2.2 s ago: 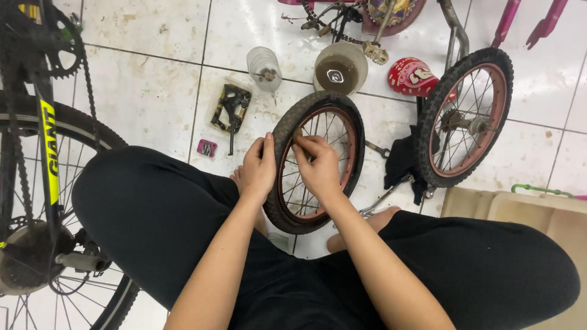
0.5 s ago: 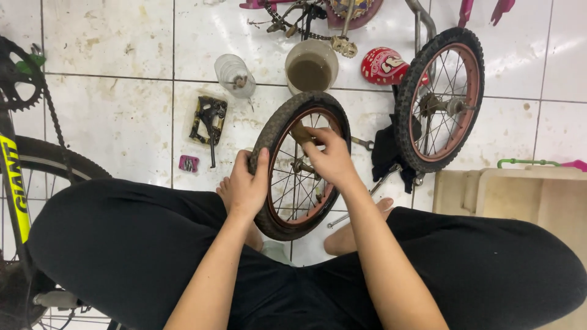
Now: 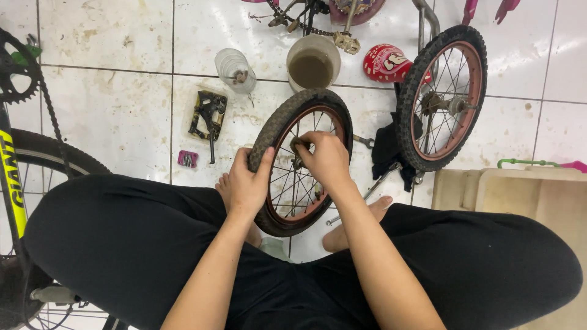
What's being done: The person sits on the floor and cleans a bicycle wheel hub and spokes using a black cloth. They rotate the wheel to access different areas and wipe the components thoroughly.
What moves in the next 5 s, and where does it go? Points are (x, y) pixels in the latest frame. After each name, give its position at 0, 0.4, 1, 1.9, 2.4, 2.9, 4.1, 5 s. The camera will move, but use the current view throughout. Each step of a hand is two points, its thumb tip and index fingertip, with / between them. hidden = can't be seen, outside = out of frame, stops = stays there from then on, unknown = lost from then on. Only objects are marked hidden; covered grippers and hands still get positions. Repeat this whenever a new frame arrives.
small bicycle wheel with black tire and pink rim: (301, 162) (301, 165) (298, 163) (299, 162) (298, 163) (296, 166) (308, 172) (302, 167)
small brown scouring pad: (298, 147) (304, 152) (276, 170) (283, 186) (288, 185) (329, 133) (329, 147) (350, 138)
left hand: (273, 150)/(260, 160) (270, 150)/(260, 158) (270, 149)/(258, 157) (265, 146)/(256, 156) (268, 149)/(257, 157) (266, 151)/(256, 159) (263, 152)/(245, 163) (292, 158)/(275, 140)
right hand: (300, 147)/(300, 141) (309, 152)/(307, 147) (290, 167)/(288, 160) (288, 188)/(283, 183) (295, 189)/(285, 187) (334, 141)/(336, 131) (334, 150)/(336, 145) (353, 135)/(355, 129)

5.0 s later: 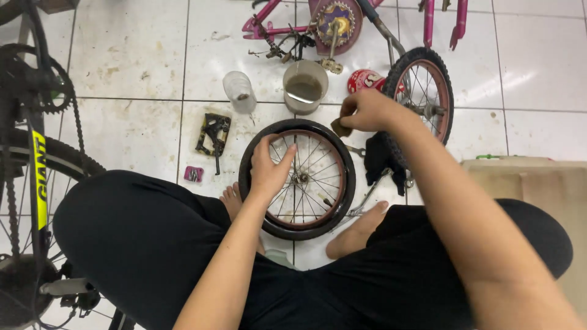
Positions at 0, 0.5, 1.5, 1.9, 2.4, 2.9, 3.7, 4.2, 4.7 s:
small brown scouring pad: (341, 126) (345, 154) (320, 136) (317, 132) (344, 160) (313, 161) (256, 162) (297, 215) (302, 162)
left hand: (293, 144)/(277, 135) (327, 132)/(323, 116) (268, 157)/(268, 146) (242, 106)/(237, 97) (241, 108)/(237, 85) (243, 105)/(240, 78) (242, 105)/(240, 95) (241, 109)/(241, 90) (247, 112)/(245, 93)
right hand: (343, 122)/(344, 120) (358, 150)/(350, 149) (322, 146)/(322, 125) (319, 135)/(316, 131) (352, 164)/(352, 163) (319, 217)/(325, 219) (259, 170)/(253, 161) (301, 222)/(299, 215) (311, 163)/(305, 154)

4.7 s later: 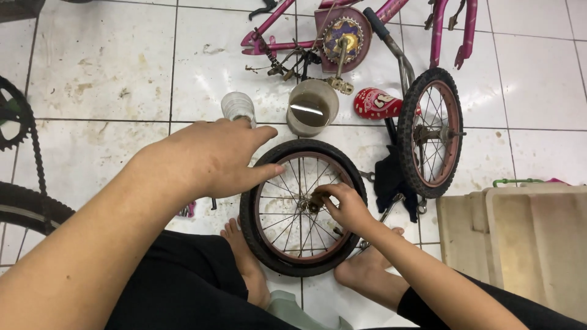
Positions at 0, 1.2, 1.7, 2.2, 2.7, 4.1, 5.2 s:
small brown scouring pad: (316, 201) (311, 207) (325, 212) (319, 210) (326, 224) (304, 204) (318, 204)
left hand: (277, 169)/(267, 138) (275, 171)/(268, 140) (278, 170)/(271, 142) (278, 170)/(270, 139) (276, 166)/(270, 133) (273, 155)/(254, 133) (264, 152)/(257, 118)
right hand: (326, 202)/(319, 191) (321, 214)/(311, 204) (334, 216)/(324, 211) (320, 208)/(309, 201) (330, 227)/(325, 223) (307, 208)/(303, 210) (323, 213)/(324, 207)

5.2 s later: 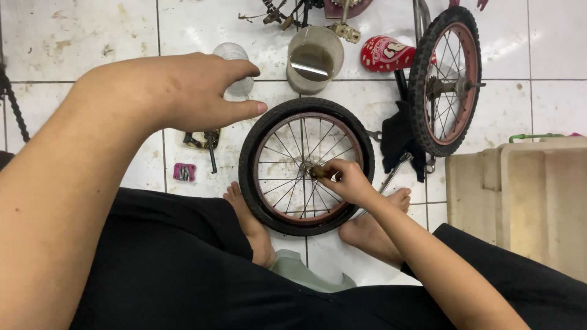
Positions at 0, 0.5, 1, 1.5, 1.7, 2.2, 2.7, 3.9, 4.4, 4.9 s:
right hand: (322, 181)/(323, 175) (327, 187)/(325, 183) (324, 181)/(320, 175) (326, 183)/(320, 176) (328, 175)/(320, 166) (322, 182)/(312, 170) (325, 179)/(311, 172) (325, 188)/(325, 184) (320, 186)/(322, 181) (319, 185)/(320, 180)

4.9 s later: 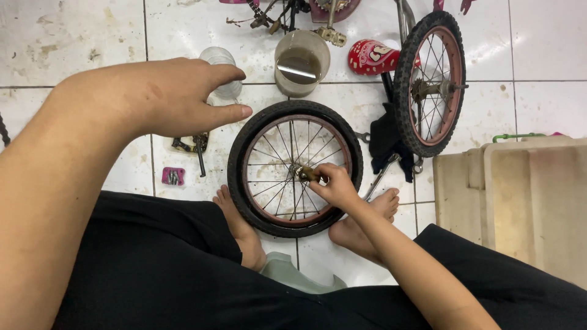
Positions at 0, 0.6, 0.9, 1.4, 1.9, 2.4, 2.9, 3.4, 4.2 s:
small brown scouring pad: (309, 173) (310, 173) (299, 174) (306, 171) (314, 166) (309, 165) (318, 136) (307, 131) (325, 143)
left hand: (236, 111)/(232, 75) (241, 115)/(235, 86) (246, 117)/(239, 86) (246, 118)/(239, 88) (245, 122)/(239, 90) (243, 119)/(237, 89) (239, 115)/(231, 89) (245, 118)/(238, 87) (245, 119)/(238, 87)
right hand: (313, 184)/(314, 179) (320, 174)/(313, 171) (309, 179)/(299, 177) (314, 175)/(316, 169) (319, 172)/(314, 167) (317, 171)/(310, 168) (324, 145)/(321, 136) (309, 137)/(311, 125) (338, 150)/(328, 146)

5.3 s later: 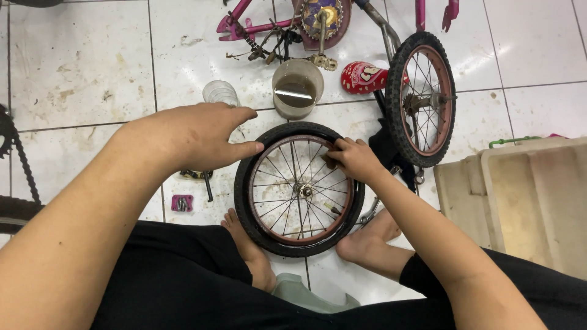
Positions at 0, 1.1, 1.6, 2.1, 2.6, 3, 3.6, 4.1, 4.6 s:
small brown scouring pad: (329, 159) (313, 173) (328, 159) (308, 183) (310, 184) (327, 157) (320, 173) (328, 163) (324, 157)
left hand: (252, 145)/(243, 121) (255, 147)/(244, 123) (255, 146)/(244, 122) (250, 154)/(246, 117) (253, 160)/(247, 127) (257, 160)/(251, 128) (248, 153)/(246, 121) stops
right hand: (340, 165)/(330, 155) (316, 171)/(315, 172) (333, 160)/(328, 157) (313, 188)/(307, 180) (311, 187)/(307, 181) (335, 166)/(330, 154) (329, 180)/(321, 168) (331, 172)/(326, 162) (329, 164)/(323, 156)

